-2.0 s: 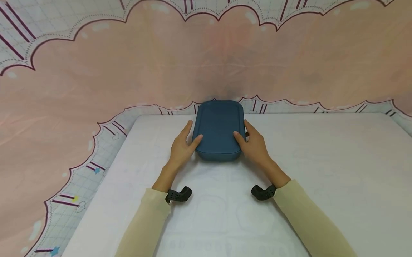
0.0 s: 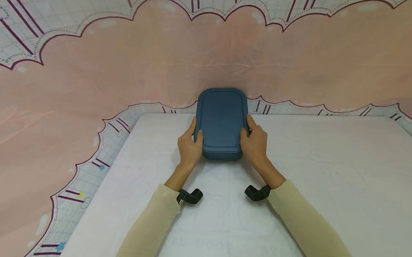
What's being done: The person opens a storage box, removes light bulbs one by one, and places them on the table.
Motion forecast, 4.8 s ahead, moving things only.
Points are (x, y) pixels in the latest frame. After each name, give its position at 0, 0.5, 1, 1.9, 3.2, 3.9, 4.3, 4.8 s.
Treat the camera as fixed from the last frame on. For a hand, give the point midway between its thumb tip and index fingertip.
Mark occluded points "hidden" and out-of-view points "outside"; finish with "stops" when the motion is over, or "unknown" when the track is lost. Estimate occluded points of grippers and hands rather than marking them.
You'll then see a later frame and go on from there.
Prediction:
dark blue box lid: (222, 120) (209, 119) (194, 120) (168, 127) (160, 139) (160, 147) stops
left hand: (193, 124) (180, 121) (164, 122) (137, 131) (131, 140) (134, 148) (135, 149) (129, 141)
right hand: (241, 121) (229, 120) (214, 121) (186, 129) (174, 143) (174, 150) (173, 150) (169, 149)

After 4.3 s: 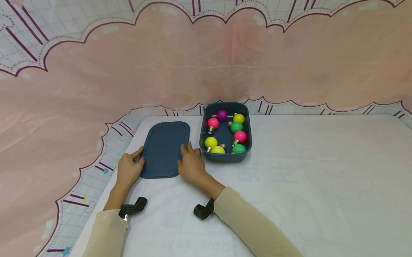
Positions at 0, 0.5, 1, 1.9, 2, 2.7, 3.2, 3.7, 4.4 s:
left hand: (138, 152) (133, 143) (146, 138) (182, 131) (188, 131) (201, 139) stops
right hand: (176, 152) (172, 151) (176, 145) (209, 128) (210, 128) (212, 140) (212, 149) (211, 149) (214, 146)

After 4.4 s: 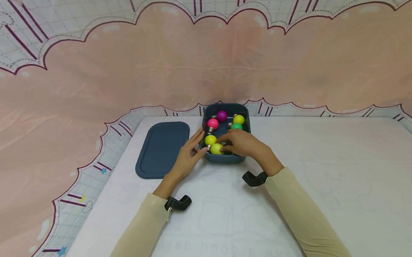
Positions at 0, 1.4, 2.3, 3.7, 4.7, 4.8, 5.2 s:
yellow light bulb: (217, 149) (221, 137) (249, 113) (262, 120) stops
right hand: (214, 147) (216, 137) (243, 112) (259, 117) stops

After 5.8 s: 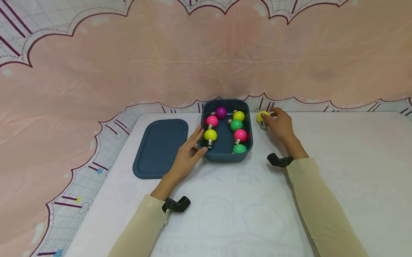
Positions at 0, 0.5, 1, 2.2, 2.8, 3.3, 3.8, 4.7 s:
yellow light bulb: (210, 136) (210, 136) (210, 136) (210, 136) (210, 136) (210, 136) (210, 137) (216, 127)
right hand: (262, 112) (261, 107) (243, 105) (206, 127) (204, 133) (204, 134) (203, 135) (209, 125)

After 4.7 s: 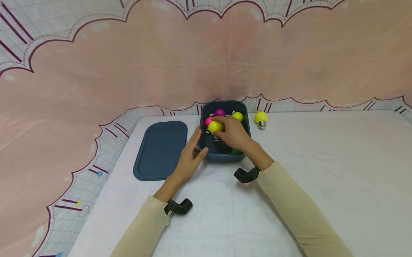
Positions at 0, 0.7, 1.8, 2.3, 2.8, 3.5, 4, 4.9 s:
yellow light bulb: (215, 128) (227, 117) (263, 103) (274, 106) (278, 112) (276, 117) stops
right hand: (208, 126) (221, 115) (258, 100) (270, 102) (274, 108) (272, 114) stops

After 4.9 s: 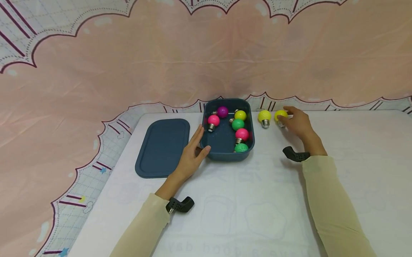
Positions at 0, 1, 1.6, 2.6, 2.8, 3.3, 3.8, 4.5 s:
right hand: (276, 111) (279, 114) (278, 113) (281, 102) (278, 98) (250, 100) (225, 120) (217, 128)

